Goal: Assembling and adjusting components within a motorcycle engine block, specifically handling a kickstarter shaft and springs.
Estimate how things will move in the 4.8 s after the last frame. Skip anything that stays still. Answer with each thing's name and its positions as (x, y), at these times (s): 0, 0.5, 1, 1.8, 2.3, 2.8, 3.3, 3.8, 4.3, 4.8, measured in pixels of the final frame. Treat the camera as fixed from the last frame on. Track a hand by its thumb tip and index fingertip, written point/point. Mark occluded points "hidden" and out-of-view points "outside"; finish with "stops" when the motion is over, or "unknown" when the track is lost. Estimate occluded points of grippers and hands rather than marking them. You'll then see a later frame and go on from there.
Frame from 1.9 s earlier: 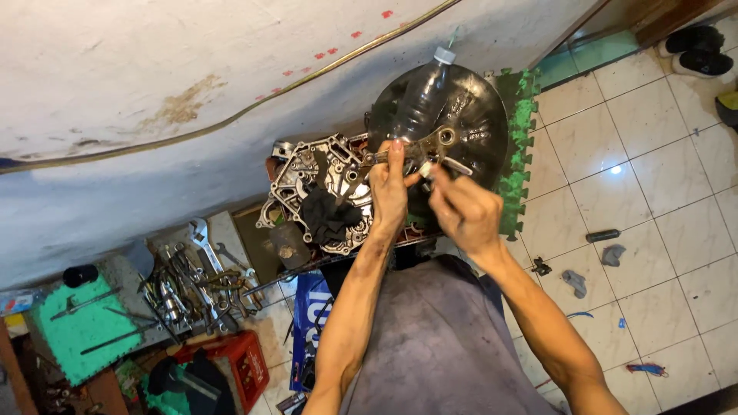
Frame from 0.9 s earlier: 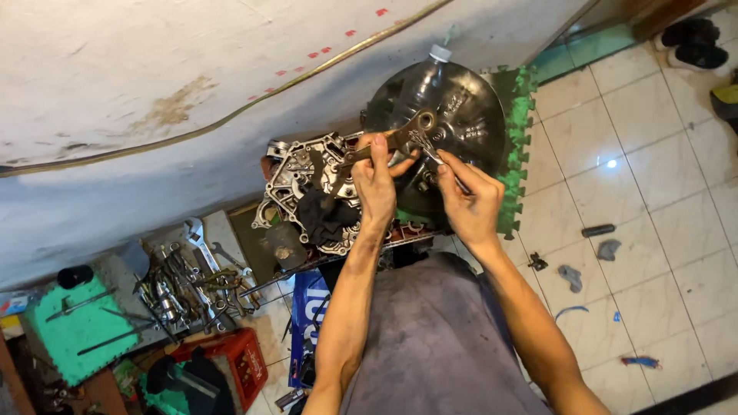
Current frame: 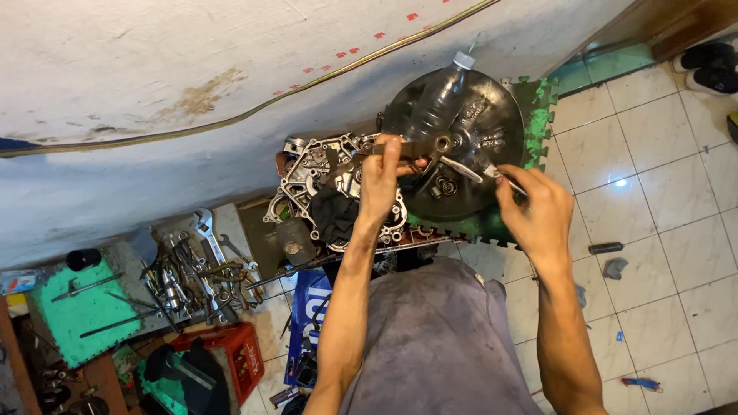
metal gear shift lever arm: (411, 149) (417, 159) (395, 156) (294, 201) (390, 175) (431, 167) (414, 177) (415, 172) (400, 169) (406, 152)
small white-handled cleaning brush: (507, 181) (466, 176) (469, 190) stops
black cloth rag: (334, 216) (334, 216) (334, 216) (329, 211) (411, 212) (419, 179) (418, 181) (407, 204) (454, 185) (474, 200)
left hand: (393, 140)/(408, 146) (413, 150)/(425, 157) (379, 146)/(388, 163) (306, 212)/(290, 181) (336, 183)/(382, 168) (391, 193)/(414, 185) (374, 189)/(411, 180) (360, 178)/(392, 188) (334, 173)/(386, 181) (338, 156)/(385, 164)
right hand: (497, 181)/(497, 167) (465, 176)/(465, 160) (472, 195)/(470, 182) (359, 232)/(336, 201) (448, 225)/(433, 221) (429, 173)/(433, 178) (419, 181)/(420, 175) (407, 211)/(409, 178) (481, 176)/(453, 162) (501, 198)/(475, 160)

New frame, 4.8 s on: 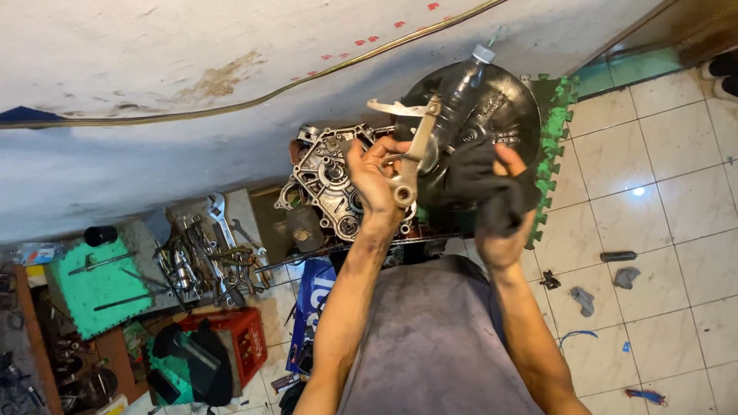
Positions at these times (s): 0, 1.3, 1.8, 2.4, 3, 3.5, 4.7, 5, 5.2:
metal gear shift lever arm: (420, 142) (440, 146) (469, 185) (439, 176) (440, 191) (454, 171) (435, 206) (437, 203) (412, 188)
black cloth rag: (487, 187) (428, 193) (515, 144) (482, 145) (470, 164) (462, 166) (450, 161) (462, 168) (586, 88)
left hand: (352, 143)/(398, 152) (376, 159)/(425, 169) (443, 178)/(438, 174) (408, 164)/(458, 181) (391, 171)/(455, 186) (433, 178)/(440, 142) (422, 161)/(428, 165) (440, 169)/(435, 172) (410, 174)/(414, 181)
right hand: (514, 187)/(490, 150) (422, 193)/(427, 169) (512, 145)/(498, 150) (489, 127)/(493, 120) (445, 162)/(457, 154) (465, 137)/(466, 128) (438, 173)/(433, 168) (457, 153)/(454, 143) (593, 86)/(587, 76)

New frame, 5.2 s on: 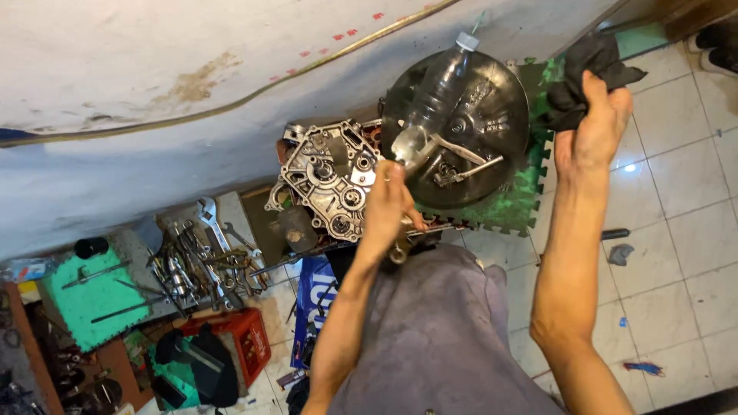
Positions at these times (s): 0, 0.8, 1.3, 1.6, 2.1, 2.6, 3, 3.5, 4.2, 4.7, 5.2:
metal gear shift lever arm: (408, 184) (425, 194) (424, 195) (393, 186) (425, 187) (430, 215) (405, 215) (420, 214) (422, 211) (422, 242) (400, 219)
black cloth rag: (583, 78) (431, 216) (427, 221) (465, 184) (485, 183) (467, 190) (455, 201) (455, 182) (463, 208) (468, 243) (471, 236)
left hand: (406, 171)/(411, 178) (422, 159)/(426, 146) (418, 157)/(417, 164) (386, 144)/(384, 156) (384, 178)/(376, 186) (446, 227)/(448, 193) (402, 220)/(410, 192) (425, 222)/(427, 195) (401, 215)/(406, 193) (412, 246)/(422, 226) (385, 220)/(371, 207)
right hand: (591, 76)/(584, 66) (422, 216)/(416, 199) (416, 229)/(408, 215) (463, 168)/(454, 169) (480, 173)/(472, 154) (465, 180)/(479, 158) (471, 203)/(463, 165) (447, 180)/(459, 162) (494, 179)/(462, 183) (442, 224)/(450, 229) (460, 234)/(449, 215)

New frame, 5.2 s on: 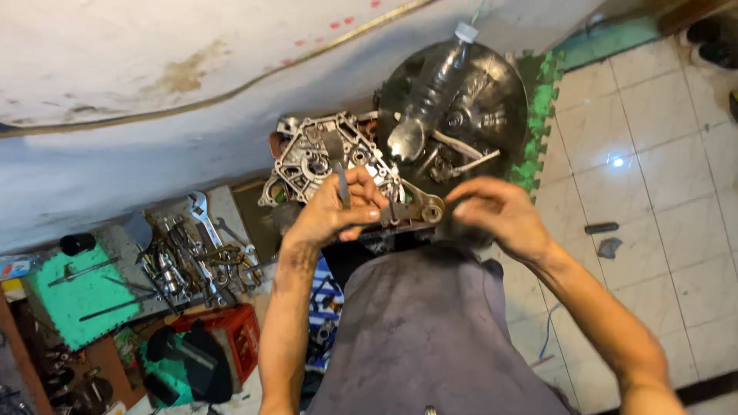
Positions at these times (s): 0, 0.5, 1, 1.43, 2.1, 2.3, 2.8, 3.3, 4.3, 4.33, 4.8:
metal gear shift lever arm: (394, 212) (414, 228) (411, 223) (407, 229) (411, 187) (414, 199) (419, 203) (396, 206) (394, 190) (393, 183) (368, 180)
black cloth rag: (466, 228) (461, 234) (473, 198) (456, 224) (503, 192) (449, 186) (440, 171) (426, 190) (441, 217) (442, 219) (428, 214)
left hand: (379, 213)/(365, 199) (400, 233)/(420, 213) (392, 227)/(409, 204) (390, 228)/(409, 209) (399, 201)/(409, 179) (409, 208)/(425, 176) (411, 213)/(418, 181) (396, 215)/(393, 169) (363, 193)/(355, 152) (355, 193)/(353, 145) (333, 163)/(381, 157)
right hand: (454, 227)/(443, 207) (444, 228)/(441, 230) (475, 189)/(451, 178) (449, 220)/(437, 203) (501, 173)/(493, 152) (444, 191)/(423, 171) (430, 165)/(434, 157) (422, 205)/(419, 179) (438, 209)/(420, 187) (433, 214)/(421, 189) (462, 212)/(439, 173)

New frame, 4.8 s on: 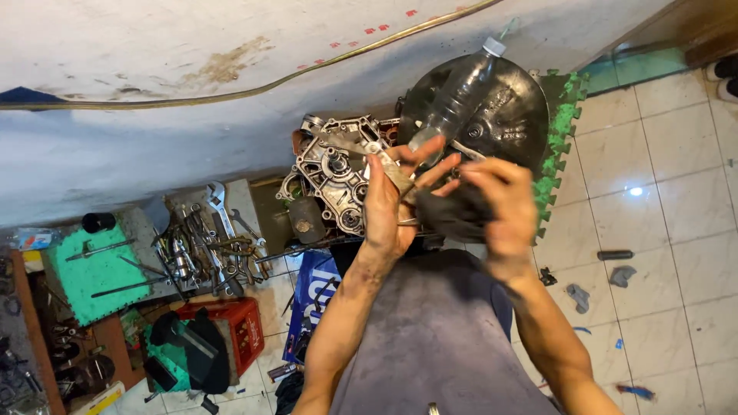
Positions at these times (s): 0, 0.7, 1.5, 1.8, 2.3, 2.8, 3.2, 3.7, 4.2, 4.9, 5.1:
metal gear shift lever arm: (395, 175) (431, 212) (408, 240) (407, 247) (388, 261) (403, 260) (395, 246) (338, 229) (340, 228) (376, 221) (348, 238)
black cloth rag: (453, 212) (424, 169) (426, 198) (420, 206) (426, 214) (412, 195) (438, 185) (385, 204) (385, 197) stops
left hand: (363, 156)/(411, 154) (426, 203)/(441, 208) (394, 191)/(424, 232) (444, 243)/(434, 237) (431, 249)/(447, 240) (438, 257)/(426, 247) (402, 259)/(398, 248) (345, 228)/(353, 199) (341, 216)/(349, 196) (352, 207)/(357, 192) (325, 228)/(322, 210)
right hand: (487, 213)/(468, 173) (421, 143)/(426, 153) (426, 216)/(421, 184) (396, 198)/(423, 187) (432, 227)/(409, 183) (411, 206)/(415, 194) (414, 161)/(423, 138) (366, 222)/(354, 191) (407, 219)/(405, 216) (386, 264)/(382, 235) (382, 259)/(367, 253)

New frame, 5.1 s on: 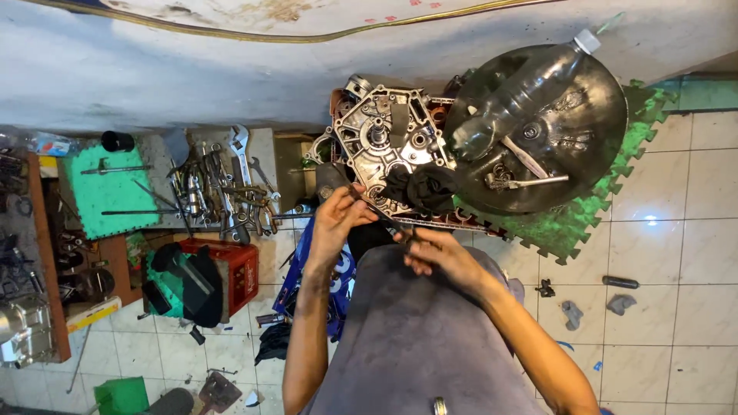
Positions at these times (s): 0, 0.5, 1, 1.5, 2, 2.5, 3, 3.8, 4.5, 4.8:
metal gear shift lever arm: (381, 216) (372, 186) (387, 171) stops
small white-handled cleaning brush: (537, 181) (537, 181) (537, 181) (537, 181) (537, 181) (537, 181) (542, 165) (557, 157) (593, 149) (593, 149)
clear plastic bottle with nozzle: (526, 93) (526, 93) (526, 93) (526, 93) (526, 93) (526, 93) (526, 93) (526, 93) (602, 152) (572, 283)
small metal spring part: (499, 178) (499, 178) (499, 178) (499, 172) (517, 167) (539, 160) (567, 152) (496, 184) (481, 144) (515, 133)
left hand: (361, 201)/(360, 182) (366, 160)/(359, 151) (331, 159)/(330, 159) (415, 231)/(423, 226) (443, 233)/(452, 232) (438, 238)/(448, 237) (453, 228)/(464, 227) (488, 192)/(497, 183) (484, 158)/(485, 129) (523, 123)/(532, 124)
right hand: (414, 246)/(398, 235) (395, 217)/(392, 234) (476, 237)/(471, 232) (500, 167)/(516, 170) (495, 166)/(502, 164) (528, 175)/(519, 163) (567, 154)/(568, 150) (565, 156)/(575, 139) (544, 182)/(619, 136) (573, 274)/(553, 235)

